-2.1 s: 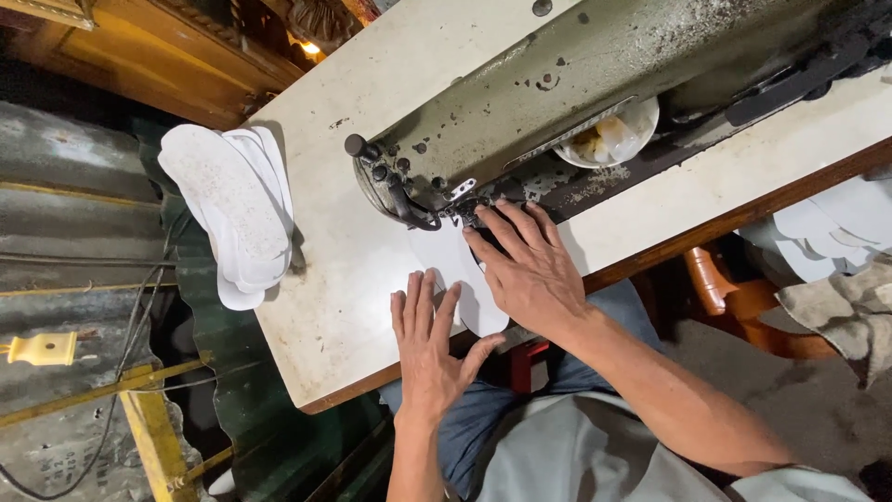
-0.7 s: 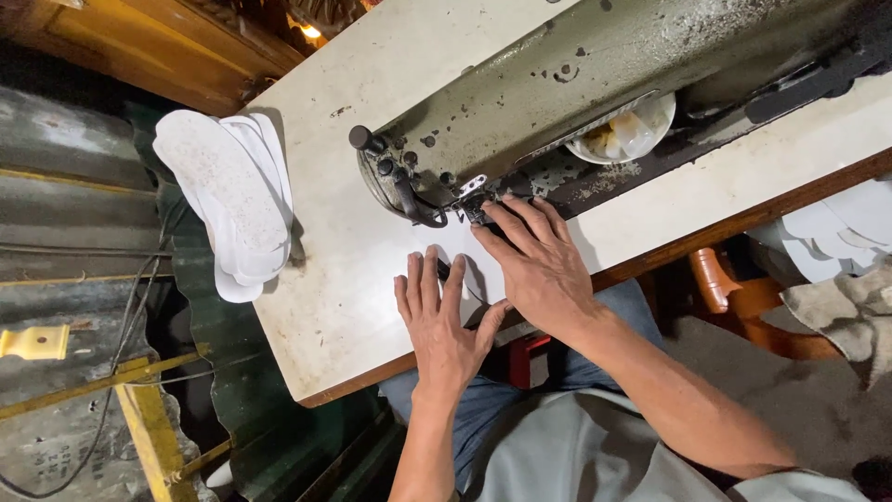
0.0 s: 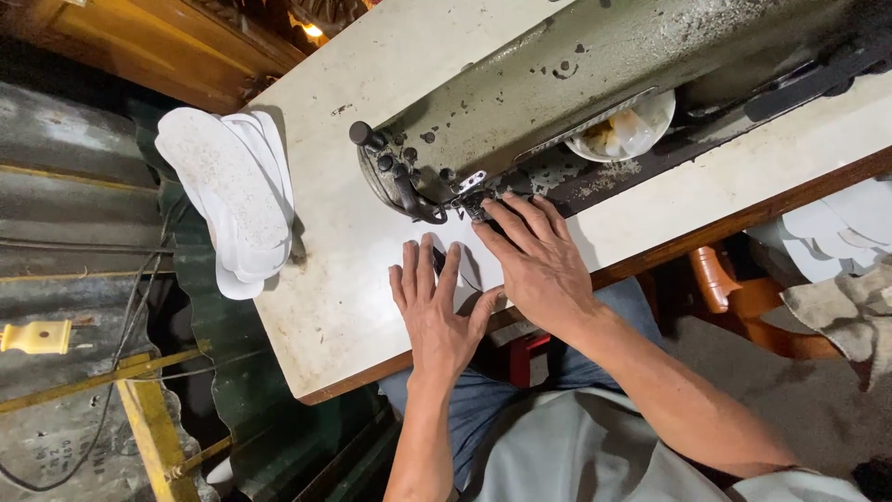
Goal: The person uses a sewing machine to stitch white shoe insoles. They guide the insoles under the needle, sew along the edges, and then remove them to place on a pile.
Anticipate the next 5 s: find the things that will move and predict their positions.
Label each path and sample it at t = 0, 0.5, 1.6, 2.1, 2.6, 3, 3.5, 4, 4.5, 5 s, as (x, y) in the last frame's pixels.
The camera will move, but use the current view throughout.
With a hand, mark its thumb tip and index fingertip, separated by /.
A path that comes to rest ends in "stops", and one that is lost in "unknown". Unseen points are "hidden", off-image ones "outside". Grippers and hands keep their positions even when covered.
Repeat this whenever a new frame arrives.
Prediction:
white shoe insole: (443, 236) (442, 229) (431, 206) (426, 191) (424, 182) (406, 181) (402, 180) (400, 176) (400, 166) (396, 165)
left hand: (504, 291)/(457, 247) (499, 284)/(453, 240) (479, 273)/(437, 220) (472, 267)/(434, 211) (466, 262)/(431, 210) (461, 260)/(427, 208) (455, 256)/(422, 206) (455, 249)/(425, 196) (450, 240)/(427, 191) (454, 242)/(425, 193)

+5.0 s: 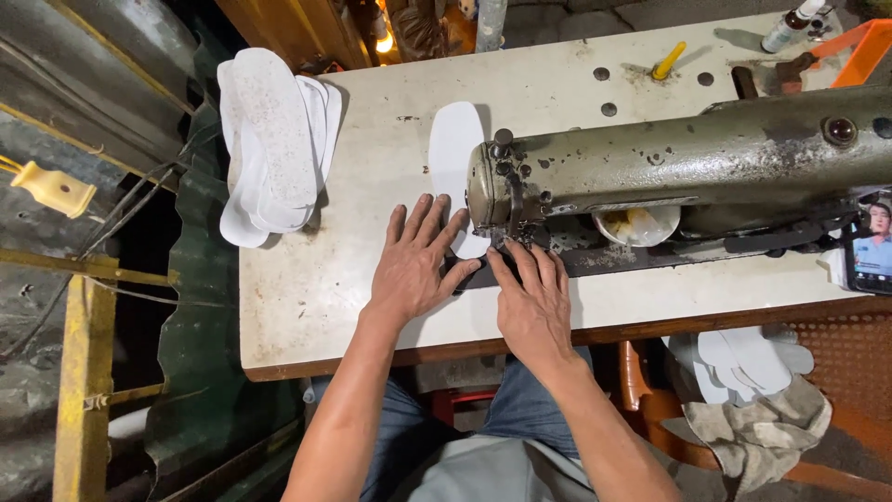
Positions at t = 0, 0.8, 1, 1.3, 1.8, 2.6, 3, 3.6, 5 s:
white shoe insole: (454, 180) (437, 185) (429, 192) (420, 201) (411, 220) (413, 252) (438, 280) (459, 292) (476, 288)
left hand: (482, 262)/(465, 213) (472, 258)/(467, 226) (469, 259)/(464, 229) (466, 263)/(456, 231) (464, 266)/(458, 243) (452, 278)/(448, 248) (458, 309)/(449, 272) (446, 378)/(436, 346) (466, 369)/(459, 339)

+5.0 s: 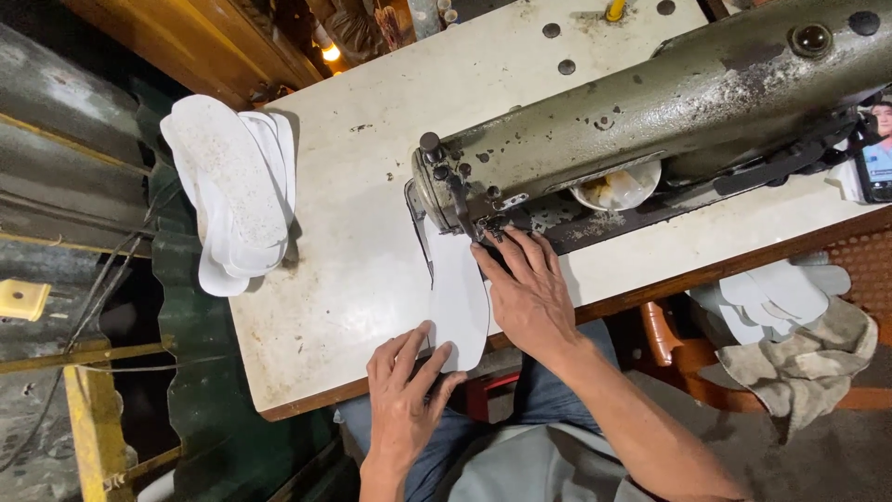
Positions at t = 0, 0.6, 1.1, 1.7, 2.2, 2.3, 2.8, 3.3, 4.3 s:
white shoe insole: (457, 290) (455, 280) (459, 278) (459, 270) (457, 264) (458, 261) (455, 256) (450, 247) (439, 236)
left hand: (464, 374)/(449, 346) (460, 366)/(448, 339) (465, 359)/(452, 334) (469, 350)/(456, 323) (468, 341)/(454, 317) (469, 339)/(454, 317) (468, 332)/(452, 309) (459, 322)/(447, 300) (457, 302)/(441, 280)

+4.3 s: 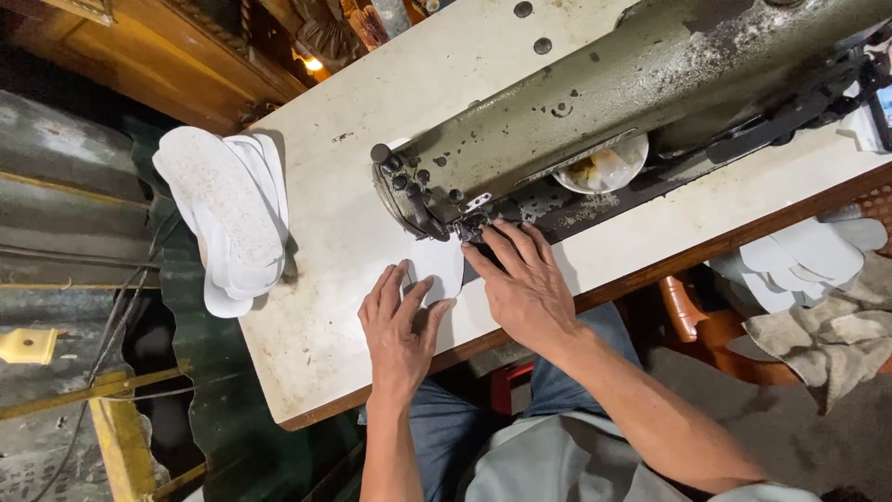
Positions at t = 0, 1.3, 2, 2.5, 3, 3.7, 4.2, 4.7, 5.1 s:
white shoe insole: (425, 237) (407, 217) (400, 213) (390, 211) (384, 212) (376, 226) (373, 240) (380, 263) (399, 276)
left hand: (450, 302)/(433, 280) (463, 280)/(429, 260) (463, 276)/(423, 216) (462, 269)/(416, 218) (454, 263)/(417, 237) (438, 259)/(408, 233) (428, 261)/(411, 241) (428, 268)/(415, 244) (430, 292)/(411, 264)

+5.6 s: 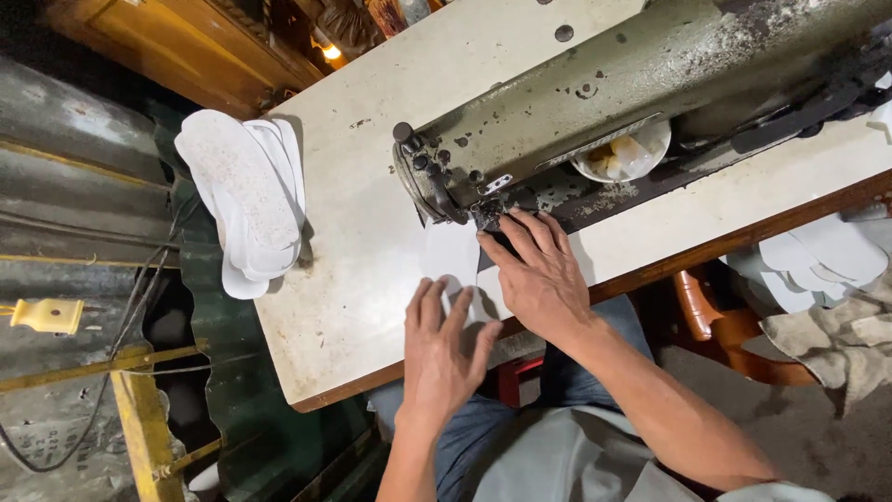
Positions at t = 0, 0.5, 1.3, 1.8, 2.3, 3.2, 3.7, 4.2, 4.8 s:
white shoe insole: (446, 276) (458, 283) (462, 277) (470, 272) (465, 263) (454, 250) (449, 246) (449, 242) (448, 235)
left hand: (498, 325)/(468, 287) (503, 364)/(476, 309) (508, 357)/(474, 301) (507, 352)/(475, 300) (505, 345)/(473, 293) (498, 329)/(466, 279) (509, 314)/(469, 279) (512, 305)/(470, 273) (512, 295)/(471, 261)

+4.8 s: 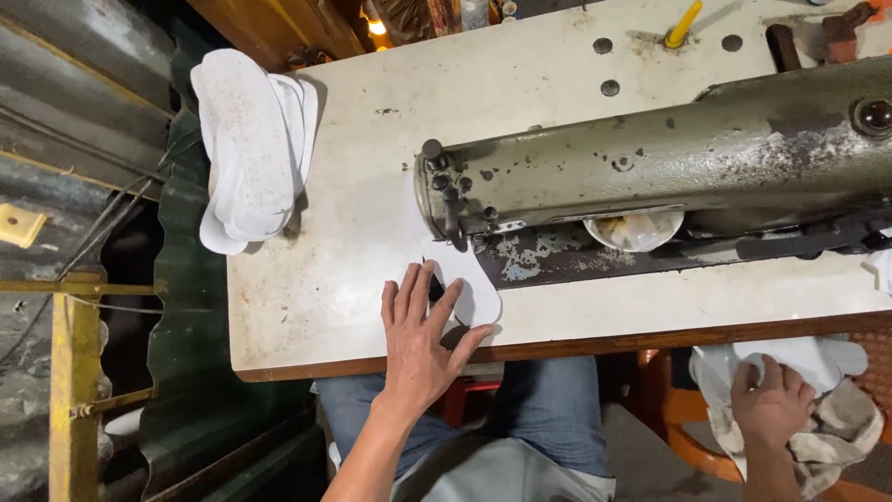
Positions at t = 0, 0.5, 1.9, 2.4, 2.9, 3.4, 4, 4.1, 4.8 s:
white shoe insole: (446, 251) (447, 246) (459, 215) (461, 211) (458, 204) (460, 199) (460, 191) (460, 187) (454, 176)
white shoe insole: (794, 357) (794, 357) (779, 366) (780, 379) (584, 399) (569, 405) (586, 361) (577, 343) (561, 287)
left hand: (491, 328)/(461, 282) (490, 320)/(464, 276) (482, 300)/(449, 251) (474, 295)/(447, 241) (469, 288)/(446, 231) (469, 283)/(447, 235) (469, 279)/(441, 255) (469, 276)/(446, 249) (463, 270)/(447, 226)
right hand: (752, 362)/(769, 356) (763, 357)/(781, 345) (771, 362)/(821, 364) (795, 392)/(810, 383) (599, 395)/(606, 367) (574, 397)/(573, 375) (607, 384)/(594, 341) (588, 362)/(580, 320) (579, 290)/(571, 277)

